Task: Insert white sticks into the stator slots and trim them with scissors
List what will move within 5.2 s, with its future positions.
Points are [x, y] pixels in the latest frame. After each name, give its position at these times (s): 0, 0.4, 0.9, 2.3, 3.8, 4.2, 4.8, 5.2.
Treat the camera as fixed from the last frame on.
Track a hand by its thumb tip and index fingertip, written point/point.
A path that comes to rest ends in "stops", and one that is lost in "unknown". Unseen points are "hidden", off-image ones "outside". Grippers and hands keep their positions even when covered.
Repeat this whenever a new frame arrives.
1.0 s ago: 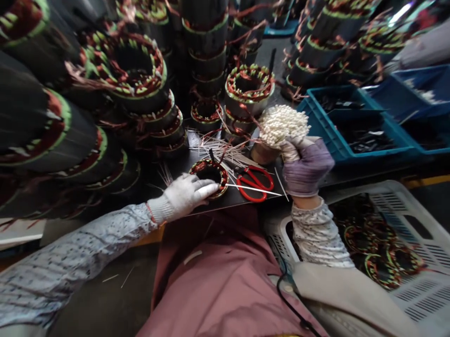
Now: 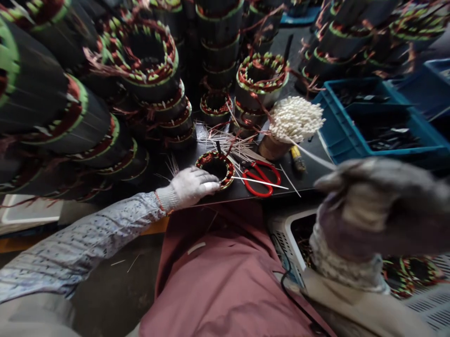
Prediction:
copper-wound stator: [214, 171] [218, 166] [218, 165] [215, 163] [207, 166] [215, 163] [219, 161] [219, 161]
thin white stick: [260, 182] [263, 166] [270, 169] [270, 169] [270, 169] [249, 142] [253, 129] [254, 127]
thin white stick: hidden [234, 203] [222, 190] [220, 172] [196, 189] [242, 166] [258, 155] [248, 152]
thin white stick: hidden hidden hidden hidden [324, 129] [248, 172] [231, 199] [227, 192]
left hand: [212, 191]/[220, 186] [217, 184]/[224, 175] [221, 180]/[223, 166] [211, 183]/[222, 180] [188, 170]/[204, 172] [209, 180]/[220, 174] [219, 181]/[226, 169] [219, 180]/[224, 167]

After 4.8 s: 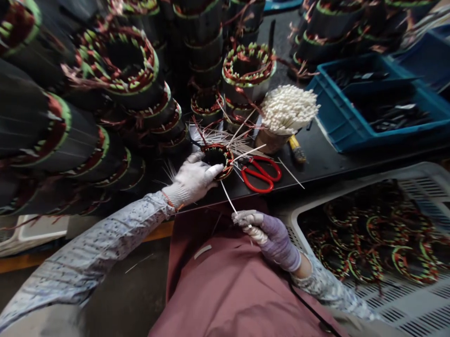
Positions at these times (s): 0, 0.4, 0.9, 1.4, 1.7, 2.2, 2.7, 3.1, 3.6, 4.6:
copper-wound stator: [214, 161] [215, 161] [213, 160] [209, 158] [208, 159] [208, 158] [208, 157] [207, 153] [206, 153] [219, 161]
thin white stick: [250, 152] [236, 150] stops
thin white stick: [229, 198] [224, 192] [219, 189] [213, 185] [207, 185] [203, 170] hidden hidden hidden hidden
left hand: [217, 181]/[222, 168] [217, 180]/[221, 166] [216, 182]/[221, 157] [211, 181]/[217, 164] [207, 179]/[208, 160] [196, 177]/[209, 159] [197, 172]/[217, 150] [197, 170]/[211, 136] [194, 159]/[207, 155] [232, 180]/[232, 163]
right hand: [247, 225]/[239, 224] [239, 215]/[232, 213] [223, 199]/[218, 198] [214, 195]/[209, 195] [207, 199]/[203, 202] [199, 192]/[196, 195] [197, 189]/[195, 190] [197, 186]/[193, 188] [200, 178]/[200, 177] [227, 181]/[222, 180]

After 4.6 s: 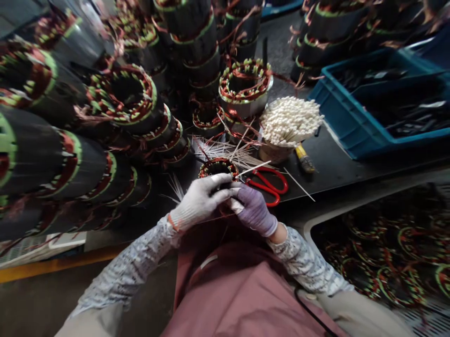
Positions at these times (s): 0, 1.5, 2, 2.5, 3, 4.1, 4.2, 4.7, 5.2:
red-handled scissors: [265, 184] [265, 184] [265, 184] [265, 184] [265, 184] [250, 213] [249, 213] [266, 211] [264, 194]
thin white stick: hidden [219, 196] [220, 210] [204, 215] [219, 216] [221, 204] hidden hidden hidden
left hand: [232, 199]/[232, 180] [213, 193]/[221, 189] [211, 199]/[220, 185] [206, 201]/[218, 192] [212, 204]/[218, 195] [209, 204]/[213, 192] [209, 204]/[212, 192] [206, 204]/[212, 193] [227, 197]/[236, 177]
right hand: [228, 199]/[223, 198] [215, 199]/[216, 203] [221, 219]/[221, 220] [201, 228]/[205, 241] [238, 232]/[232, 225] [242, 214]/[236, 196] [245, 215]/[238, 197] [261, 205]/[255, 188] [255, 190]/[250, 175]

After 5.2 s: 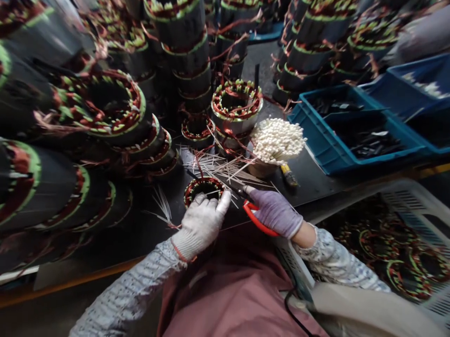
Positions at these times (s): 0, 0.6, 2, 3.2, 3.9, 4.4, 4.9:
copper-wound stator: [205, 197] outside [48, 59] stops
copper-wound stator: [198, 131] [198, 131] [199, 127] [197, 209] [199, 202] [201, 203] [210, 197]
red-handled scissors: [253, 208] [260, 216] [239, 200] [249, 206] stops
left hand: [218, 212]/[226, 191] [120, 104]/outside [208, 125]/[202, 120] [154, 222]/[168, 210] [194, 228]/[197, 216] [192, 226]/[199, 209] [211, 218]/[213, 209]
right hand: [245, 204]/[239, 188] [255, 209]/[248, 193] [240, 197]/[237, 187] [212, 209]/[211, 193] [282, 171]/[287, 164] [287, 164]/[286, 161] unknown

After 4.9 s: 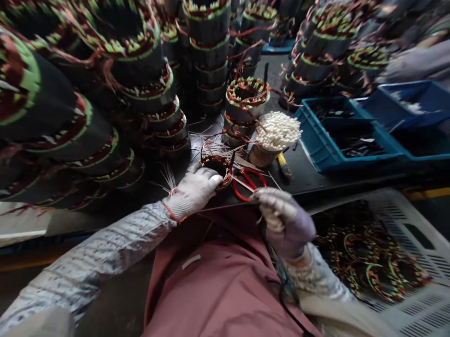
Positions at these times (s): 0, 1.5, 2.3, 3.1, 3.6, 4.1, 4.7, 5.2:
thin white stick: hidden [224, 189] [222, 188] [221, 190] [224, 193] [240, 203] [248, 188] [257, 179]
left hand: [214, 190]/[217, 182] [221, 182]/[227, 181] [219, 182]/[225, 182] [219, 183]/[225, 183] [216, 189]/[222, 174] [205, 190]/[212, 173] [204, 170]/[212, 175] [210, 190]/[219, 182]

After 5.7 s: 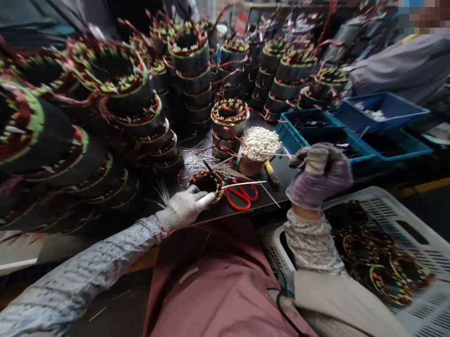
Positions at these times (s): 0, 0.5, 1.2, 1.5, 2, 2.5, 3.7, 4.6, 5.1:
thin white stick: [280, 155] [220, 219] [217, 217] [220, 213] [219, 216] [219, 218] [211, 206] stops
right hand: [313, 153]/[296, 148] [240, 255]/[229, 254] [229, 245]/[221, 241] [232, 243]/[224, 237] [231, 247]/[225, 241] [230, 244]/[223, 238] [215, 209]/[213, 211] [210, 207]/[211, 211] [212, 216]/[213, 218]

